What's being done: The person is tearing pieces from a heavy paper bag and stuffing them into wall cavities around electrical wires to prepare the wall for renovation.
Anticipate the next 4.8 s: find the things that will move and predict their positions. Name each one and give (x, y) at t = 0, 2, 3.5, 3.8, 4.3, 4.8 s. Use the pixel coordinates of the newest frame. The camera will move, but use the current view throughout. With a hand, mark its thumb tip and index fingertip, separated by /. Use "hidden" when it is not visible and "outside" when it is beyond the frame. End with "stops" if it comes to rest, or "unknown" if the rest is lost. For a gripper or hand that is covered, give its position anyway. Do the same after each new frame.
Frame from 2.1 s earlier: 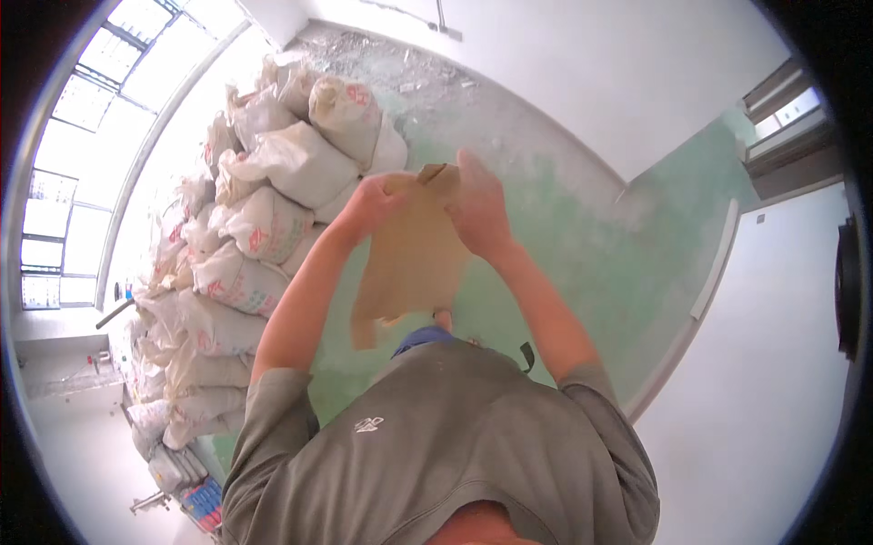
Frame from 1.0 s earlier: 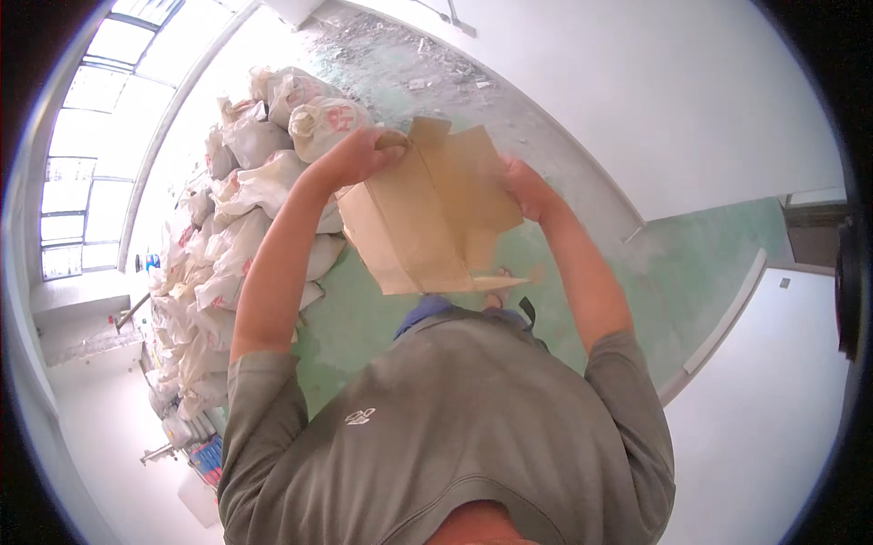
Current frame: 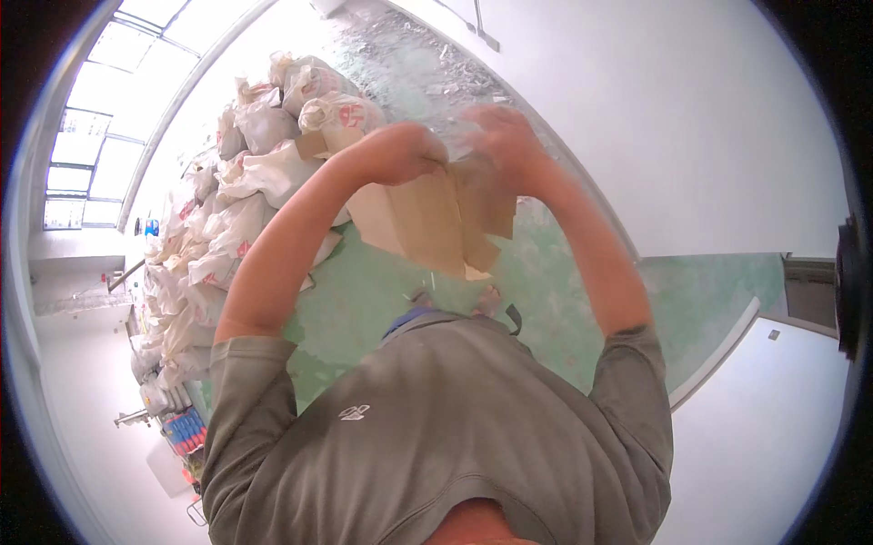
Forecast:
large brown paper bag sheet: (430, 218) (407, 208) (433, 206) (463, 197) (503, 167) (499, 157)
left hand: (435, 170)/(437, 160) (420, 163)/(424, 151) (427, 142)/(435, 130) (454, 128)/(457, 119) (435, 146)/(445, 129) (466, 171)/(399, 134)
right hand: (475, 156)/(460, 116) (463, 180)/(468, 169) (518, 191)/(508, 172) (547, 165)/(547, 156) (551, 151)/(548, 145) (533, 141)/(531, 136)

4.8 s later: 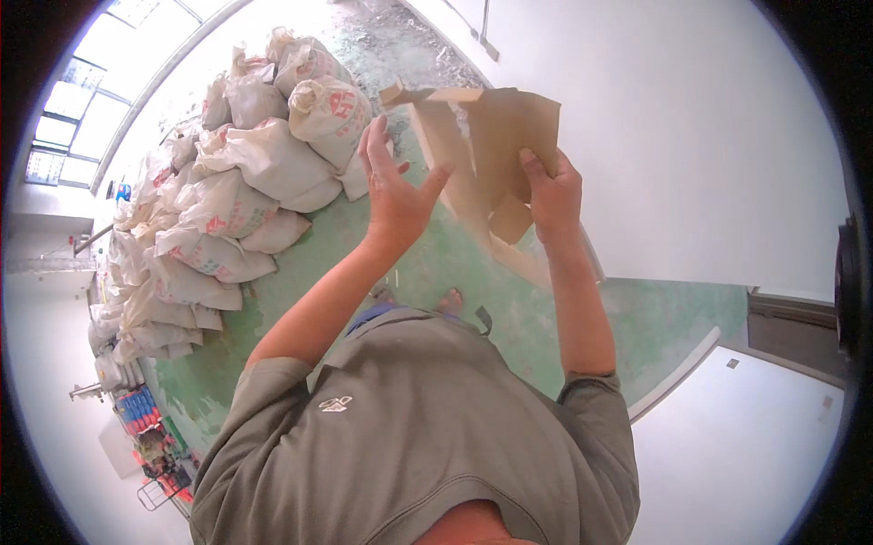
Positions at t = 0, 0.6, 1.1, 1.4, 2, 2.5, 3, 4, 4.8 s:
large brown paper bag sheet: (488, 161) (479, 132) (494, 145) (475, 147) (487, 194) (498, 178) (555, 219) (428, 214) (457, 220)
left hand: (456, 169)/(395, 124) (453, 169)/(458, 161) (440, 152)/(441, 151) (438, 155)/(434, 154) (453, 174)/(458, 188) (438, 97)/(447, 106) (497, 178)/(509, 149) (430, 159)/(431, 155) (483, 189)/(483, 185)
right hand: (525, 150)/(523, 145) (503, 193)/(499, 174) (502, 206)/(503, 194) (522, 191)/(523, 194) (516, 178)/(527, 157) (512, 156)/(502, 140) (553, 169)/(541, 171) (526, 177)/(524, 165) (529, 161)/(535, 159)

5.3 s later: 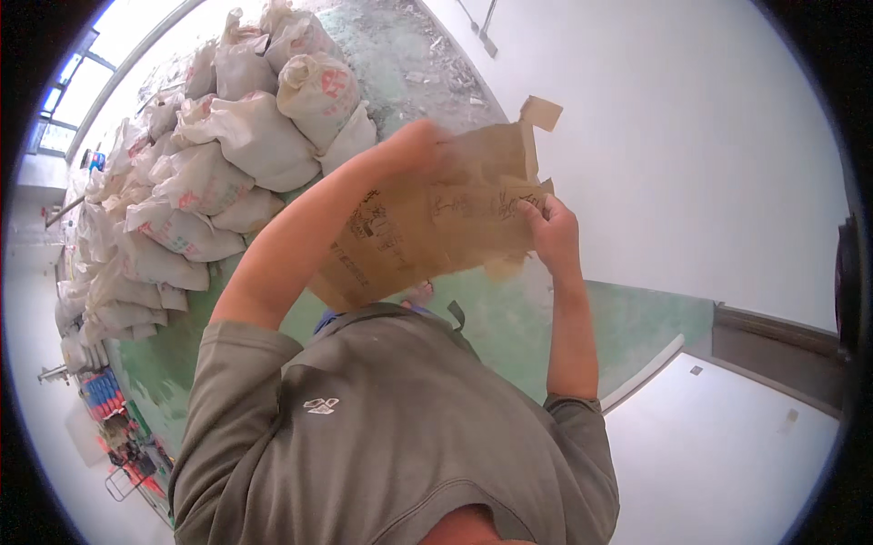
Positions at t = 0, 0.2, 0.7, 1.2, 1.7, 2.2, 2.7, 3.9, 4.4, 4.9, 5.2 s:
large brown paper bag sheet: (430, 215) (439, 205) (424, 202) (423, 196) (462, 188) (525, 173) (504, 213) (425, 153) (358, 76) (334, 36) (339, 19)
brown paper piece with handwriting: hidden hidden hidden hidden hidden hidden hidden (570, 227) (532, 163) (528, 214) (515, 126)
left hand: (455, 153)/(445, 148) (449, 149)/(437, 147) (443, 143)/(430, 139) (426, 156)/(409, 148) (441, 160)/(445, 132) (489, 175)/(528, 171) (497, 193)/(536, 197) (425, 124)/(427, 123) (331, 66)/(333, 54) (300, 19)/(288, 10) outside
right hand: (519, 204)/(536, 217) (508, 215)/(524, 226) (510, 202)/(510, 199) (506, 192)/(499, 198) (512, 191)/(513, 199) (541, 188)/(542, 193) (547, 190)/(554, 201) (595, 228)/(593, 227) (556, 180)/(555, 183) (542, 220)/(543, 219) (532, 128)/(532, 131)

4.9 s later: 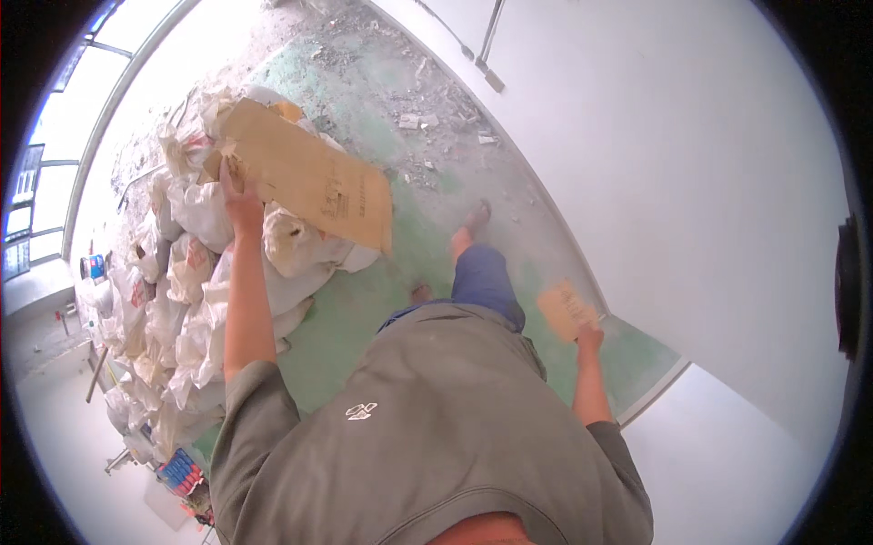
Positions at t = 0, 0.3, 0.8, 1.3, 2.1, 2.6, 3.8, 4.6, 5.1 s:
large brown paper bag sheet: (307, 174) (294, 141) (309, 101) (309, 82) (328, 85) (373, 24) (373, 35) stops
brown paper piece with handwriting: (566, 311) (547, 208) (484, 108) (456, 104) (432, 79) (439, 71) (449, 66) (437, 67) (437, 76)
left hand: (250, 171)/(228, 158) (249, 112)/(235, 101) (283, 71)/(289, 59) (296, 52)/(302, 45) (330, 49)/(331, 48) (419, 36)/(421, 33) (444, 60)/(448, 64) (436, 59)/(436, 58) (440, 68)/(444, 70)
right hand: (581, 319)/(581, 313) (566, 213)/(565, 211) (505, 113)/(505, 116) (474, 104)/(478, 111) (451, 75)/(454, 81) (454, 67)/(457, 67) (450, 67)/(453, 72) (451, 71)/(447, 67) (451, 60)/(468, 57)

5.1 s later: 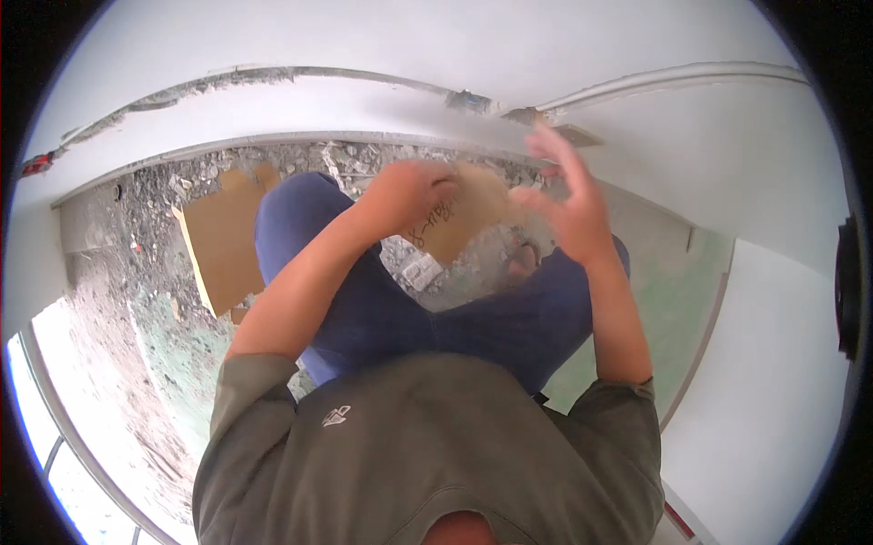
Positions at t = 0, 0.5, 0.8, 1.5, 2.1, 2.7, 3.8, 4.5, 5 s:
brown paper piece with handwriting: (461, 211) (446, 247) (451, 255) (469, 202) (456, 196) (470, 172) (544, 178) (509, 159) (515, 148)
brown paper piece with handwriting: hidden hidden hidden hidden hidden hidden (425, 179) (452, 185) (473, 174)
left hand: (448, 184)/(449, 178) (442, 213)/(445, 208) (442, 217)/(445, 214) (454, 173)/(461, 174) (447, 164)/(444, 169) (435, 146)/(441, 146) (419, 154)/(423, 153) (493, 139)/(492, 159) (505, 128)/(499, 137)
right hand: (516, 185)/(532, 136) (470, 208)/(463, 182) (464, 239)/(484, 228) (498, 199)/(511, 199) (472, 213)/(497, 204) (487, 192)/(483, 166) (540, 200)/(538, 186) (515, 160)/(507, 155) (530, 127)/(524, 132)

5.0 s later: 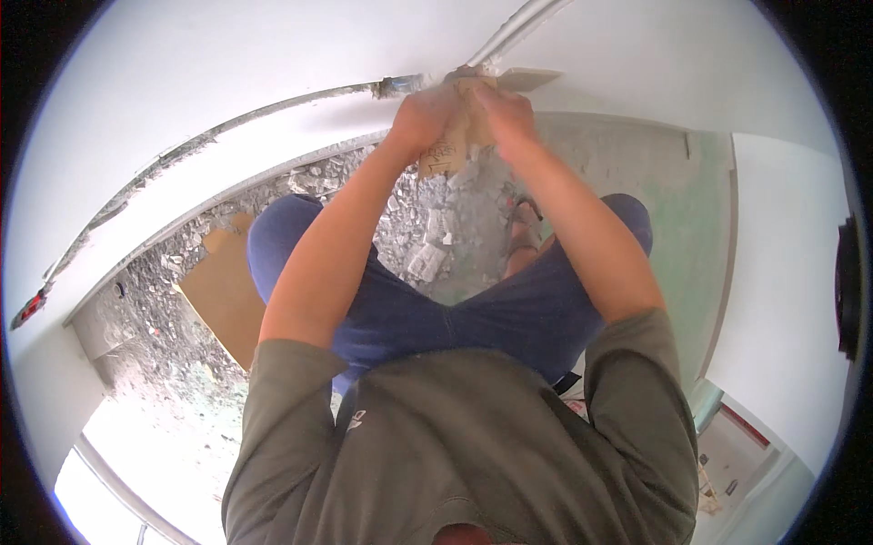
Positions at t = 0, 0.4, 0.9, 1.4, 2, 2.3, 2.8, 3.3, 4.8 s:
brown paper piece with handwriting: (472, 112) (475, 112) (470, 110) (471, 101) (465, 83) (464, 83) (471, 82) (463, 83) (465, 88)
brown paper piece with handwriting: (439, 153) (442, 156) (446, 152) (441, 147) (451, 151) (451, 152) (465, 142) (462, 141) hidden
left hand: (453, 96)/(452, 106) (451, 98)/(457, 107) (445, 95)/(453, 98) (440, 88)/(450, 97) (450, 90)/(462, 96) (454, 90)/(466, 98) (457, 85)/(458, 93) (450, 80)/(457, 90) (472, 92)/(459, 87)
right hand: (478, 86)/(475, 93) (469, 84)/(465, 92) (467, 87)/(464, 97) (487, 110)/(492, 96) (471, 81)/(484, 95) (468, 86)/(487, 94) (475, 89)/(490, 95) (472, 85)/(486, 96) (466, 117)/(475, 95)

